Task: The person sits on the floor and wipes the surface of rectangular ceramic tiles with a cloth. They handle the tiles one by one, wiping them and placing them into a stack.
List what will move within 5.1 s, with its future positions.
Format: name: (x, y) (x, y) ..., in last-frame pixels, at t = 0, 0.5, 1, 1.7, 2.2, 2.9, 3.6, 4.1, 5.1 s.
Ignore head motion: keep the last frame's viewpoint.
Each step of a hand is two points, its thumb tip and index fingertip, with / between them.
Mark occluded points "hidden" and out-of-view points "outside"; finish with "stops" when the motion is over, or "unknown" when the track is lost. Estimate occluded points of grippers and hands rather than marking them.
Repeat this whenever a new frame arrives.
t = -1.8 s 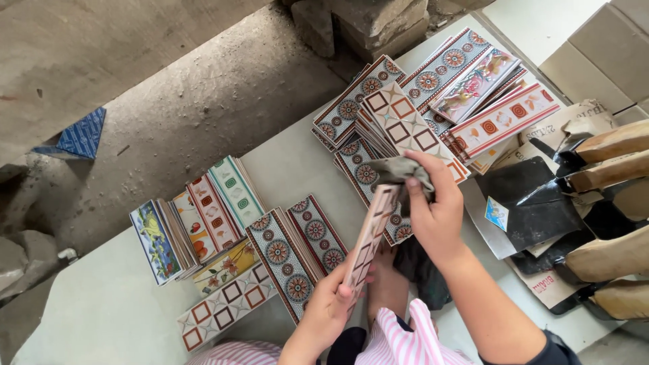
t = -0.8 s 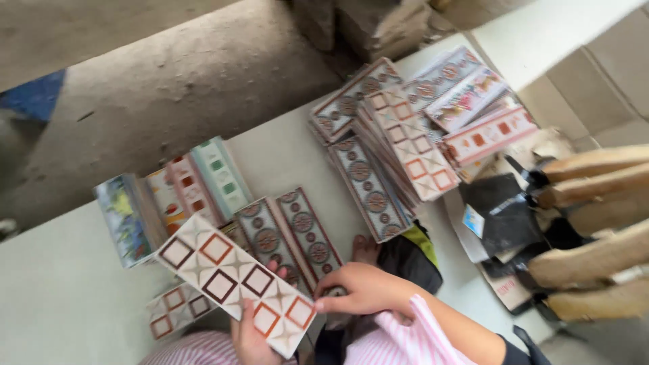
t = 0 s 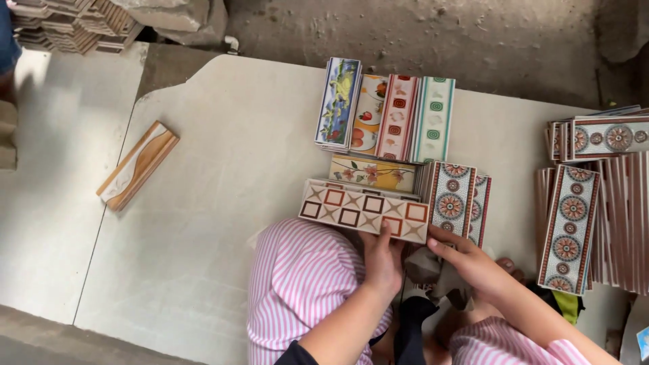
grey cloth: (431, 272) (447, 282) (457, 283) (469, 285) (461, 282) (462, 284) (479, 290) (536, 293) (635, 347)
tile with squares and stars pattern: outside outside outside outside outside outside outside outside (586, 241)
left hand: (385, 221)/(365, 209) (381, 223)/(347, 226) (388, 229)/(357, 217) (375, 230)/(394, 189) (379, 226)/(396, 187) (355, 219)/(369, 172) (377, 240)/(390, 172) (540, 305)/(552, 278) (589, 229)/(644, 260)
right hand: (430, 241)/(424, 229) (439, 248)/(421, 239) (457, 251)/(437, 243) (472, 250)/(451, 244) (466, 250)/(446, 245) (463, 251)/(445, 247) (489, 255)/(469, 248) (627, 265)/outside (619, 335)/(629, 311)

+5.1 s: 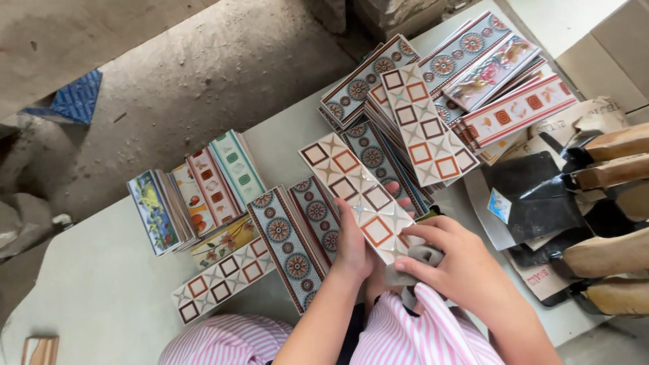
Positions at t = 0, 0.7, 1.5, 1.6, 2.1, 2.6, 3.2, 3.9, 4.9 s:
grey cloth: (416, 264) (366, 265) (368, 208) (357, 237) (377, 207) (359, 218) (414, 206) (352, 251) (341, 249)
tile with squares and stars pattern: (360, 199) (343, 195) (370, 219) (364, 220) (366, 237) (353, 252) (351, 262) (343, 259) (340, 236)
left hand: (334, 200)/(394, 188) (308, 209)/(365, 188) (332, 218)/(372, 205) (323, 221)/(362, 208) (337, 237)/(381, 232) (342, 269)/(364, 251) (337, 275)/(361, 278) (330, 266)/(344, 276) (321, 243)/(347, 235)
right hand: (398, 264)/(400, 237) (358, 256)/(355, 252) (358, 199)/(364, 189) (343, 250)/(354, 219) (364, 205)/(370, 191) (359, 236)/(359, 217) (399, 200)/(411, 194) (347, 286)/(348, 263) (321, 288)/(328, 275)

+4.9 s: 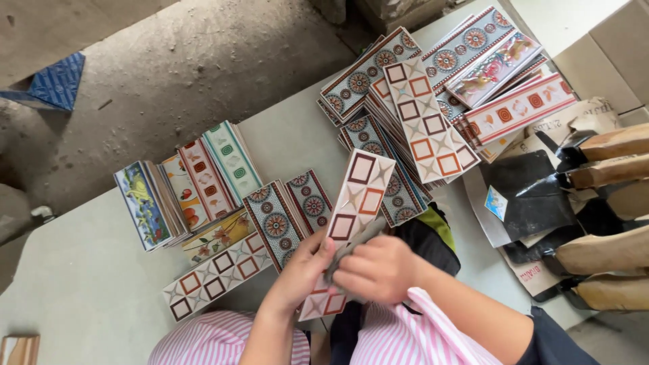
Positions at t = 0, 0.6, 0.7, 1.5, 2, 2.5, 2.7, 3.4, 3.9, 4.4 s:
grey cloth: (353, 248) (348, 262) (342, 262) (390, 192) (420, 181) (390, 200) (396, 192) (356, 244) (393, 199) (322, 285)
tile with squares and stars pattern: (347, 233) (323, 211) (311, 208) (346, 249) (358, 261) (358, 268) (353, 268) (348, 228) (342, 238) (235, 282)
left hand: (332, 242)/(356, 233) (298, 216)/(336, 199) (285, 211)/(333, 197) (331, 250)/(363, 237) (333, 271)/(369, 259) (344, 280)/(367, 266) (339, 278)/(367, 271) (351, 274)/(352, 222) (347, 276)/(338, 235) (237, 295)/(249, 271)
right hand: (333, 289)/(339, 275) (327, 305)/(330, 290) (324, 307)/(326, 293) (378, 213)/(378, 202) (414, 172)/(404, 174) (395, 198)/(392, 191) (407, 195)/(404, 190) (340, 280)/(329, 272) (392, 199)/(390, 192) (294, 270)/(296, 265)

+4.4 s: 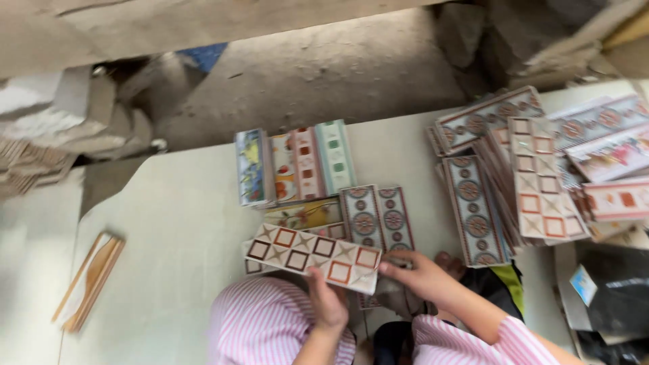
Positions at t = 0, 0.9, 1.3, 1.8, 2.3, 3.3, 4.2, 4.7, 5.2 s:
grey cloth: (399, 291) (352, 284) (354, 292) (352, 298) (368, 300) (363, 294) (356, 275) (492, 192) hidden
tile with squares and stars pattern: (314, 259) (285, 253) (287, 254) (289, 253) (299, 248) stops
tile with squares and stars pattern: (537, 177) (537, 177) (537, 177) (537, 177) (537, 177) (537, 177) (537, 177) (537, 177) (534, 164)
left hand: (310, 271)/(321, 255) (304, 262)/(288, 259) (308, 267)/(291, 263) (308, 277)/(304, 225) (300, 262)/(310, 232) (331, 264)/(320, 226) (340, 267)/(325, 225) (350, 257)/(337, 224) (437, 236)/(440, 214)
right hand: (379, 266)/(376, 264) (337, 262)/(337, 248) (341, 272)/(336, 261) (341, 273)/(337, 260) (355, 275)/(362, 263) (358, 305)/(363, 296) (350, 290)/(350, 269) (482, 195)/(498, 175) (498, 218)/(560, 182)

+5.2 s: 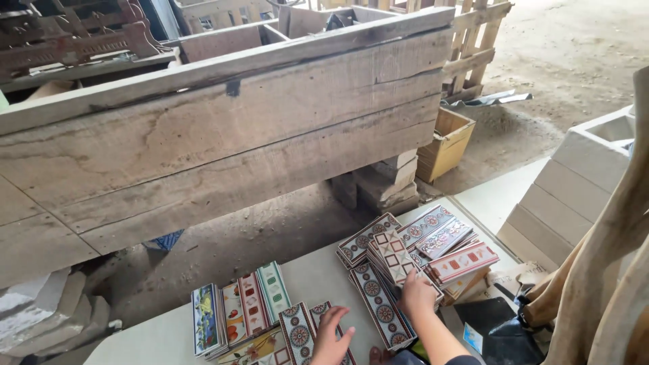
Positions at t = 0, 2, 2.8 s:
grey cloth: hidden (380, 318) (370, 326)
tile with squares and stars pattern: (400, 260) (347, 260) (371, 298)
left hand: (351, 327)/(349, 310) (344, 364)/(354, 363) (353, 300)/(385, 301)
right hand: (394, 303)/(416, 267) (376, 330)/(362, 291) (365, 336)/(362, 320)

